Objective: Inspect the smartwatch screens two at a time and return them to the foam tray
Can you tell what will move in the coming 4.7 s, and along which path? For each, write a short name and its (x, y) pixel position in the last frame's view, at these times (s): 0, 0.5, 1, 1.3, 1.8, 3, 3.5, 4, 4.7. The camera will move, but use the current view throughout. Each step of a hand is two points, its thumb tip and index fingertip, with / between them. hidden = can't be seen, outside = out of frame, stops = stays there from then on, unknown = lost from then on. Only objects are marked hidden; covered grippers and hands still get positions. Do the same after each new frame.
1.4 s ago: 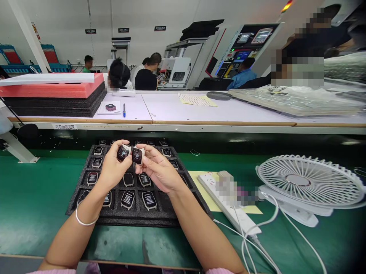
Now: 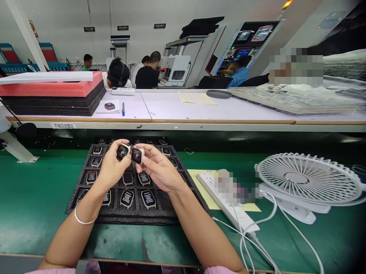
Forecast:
silver square smartwatch: (137, 155) (137, 155) (138, 154) (138, 154) (141, 150) hidden hidden hidden (144, 152)
right hand: (142, 157)/(136, 147) (142, 156)/(137, 146) (143, 155)/(138, 145) (142, 155)/(138, 145) (145, 147)/(141, 141) unknown

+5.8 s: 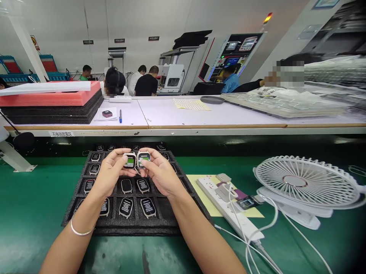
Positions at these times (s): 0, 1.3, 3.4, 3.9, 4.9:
silver square smartwatch: (130, 161) (129, 161) (92, 195) (125, 158) (126, 154)
silver square smartwatch: (144, 160) (143, 160) (176, 233) (143, 158) (144, 155)
left hand: (130, 156)/(130, 151) (132, 161)/(130, 151) (98, 223)/(99, 162) (137, 165)/(127, 148) (131, 161)/(125, 144)
right hand: (141, 160)/(141, 152) (142, 160)/(139, 152) (179, 260)/(152, 214) (149, 152)/(141, 148) (145, 165)/(142, 147)

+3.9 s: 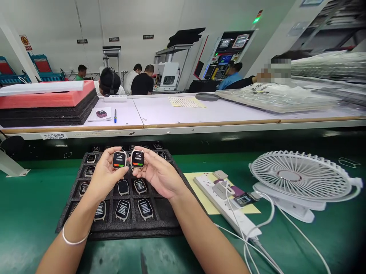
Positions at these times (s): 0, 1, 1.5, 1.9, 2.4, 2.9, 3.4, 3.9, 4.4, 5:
silver square smartwatch: (119, 160) (121, 155) (122, 157) (123, 157) (123, 158) (123, 158) (124, 158) (128, 162) (126, 160) (123, 156)
left hand: (132, 167)/(122, 149) (126, 163)/(120, 145) (126, 164)/(122, 146) (127, 165)/(123, 147) (127, 168)/(123, 147) (128, 168)/(123, 147) (128, 165)/(124, 147) (128, 164)/(128, 151) (124, 165)/(126, 148) (124, 164)/(122, 142)
right hand: (144, 152)/(135, 149) (140, 166)/(137, 148) (141, 165)/(137, 147) (140, 167)/(136, 148) (139, 167)/(136, 148) (138, 166)/(135, 147) (137, 166)/(135, 147) (139, 160)/(138, 148) (139, 165)/(136, 147) (145, 148)/(137, 144)

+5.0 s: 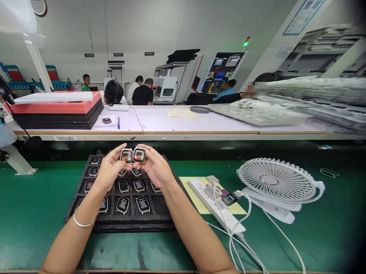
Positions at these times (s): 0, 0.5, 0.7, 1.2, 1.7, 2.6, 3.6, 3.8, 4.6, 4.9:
silver square smartwatch: (126, 155) (123, 130) (122, 131) (125, 153) (125, 161) (127, 160) (128, 160) stops
silver square smartwatch: (139, 155) (141, 128) (139, 127) (140, 152) (139, 160) (140, 160) (141, 158) stops
left hand: (127, 161)/(126, 144) (130, 140)/(123, 115) (130, 140)/(122, 116) (131, 161)/(125, 140) (131, 163)/(126, 151) (128, 164)/(127, 151) (128, 162)/(128, 150) (129, 157)/(129, 148) (132, 163)/(128, 148) (134, 162)/(129, 148)
right hand: (144, 149)/(138, 146) (140, 140)/(138, 118) (139, 139)/(137, 117) (140, 162)/(138, 142) (140, 162)/(136, 151) (141, 165)/(137, 151) (143, 164)/(138, 150) (145, 156)/(141, 150) (142, 164)/(140, 149) (140, 163)/(139, 150)

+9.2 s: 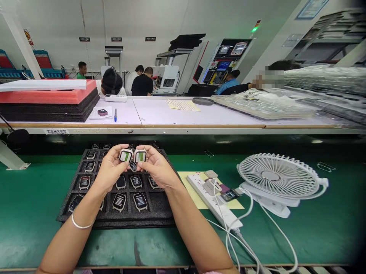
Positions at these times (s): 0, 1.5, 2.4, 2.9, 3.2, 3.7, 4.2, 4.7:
silver square smartwatch: (125, 156) (125, 160) (126, 151) (126, 153) (126, 159) (127, 162) (131, 159) (161, 200)
silver square smartwatch: (140, 156) (143, 161) (139, 154) (140, 154) (141, 156) (143, 159) (148, 158) (180, 201)
left hand: (132, 163)/(128, 147) (129, 152)/(126, 154) (128, 159)/(124, 141) (127, 154)/(125, 145) (128, 151)/(125, 153) (130, 154)/(126, 154) (140, 169)/(132, 148) (166, 211)/(162, 193)
right hand: (136, 164)/(137, 149) (142, 151)/(139, 154) (138, 163)/(137, 145) (140, 162)/(137, 145) (140, 157)/(137, 147) (144, 153)/(138, 151) (147, 166)/(146, 146) (182, 211)/(172, 192)

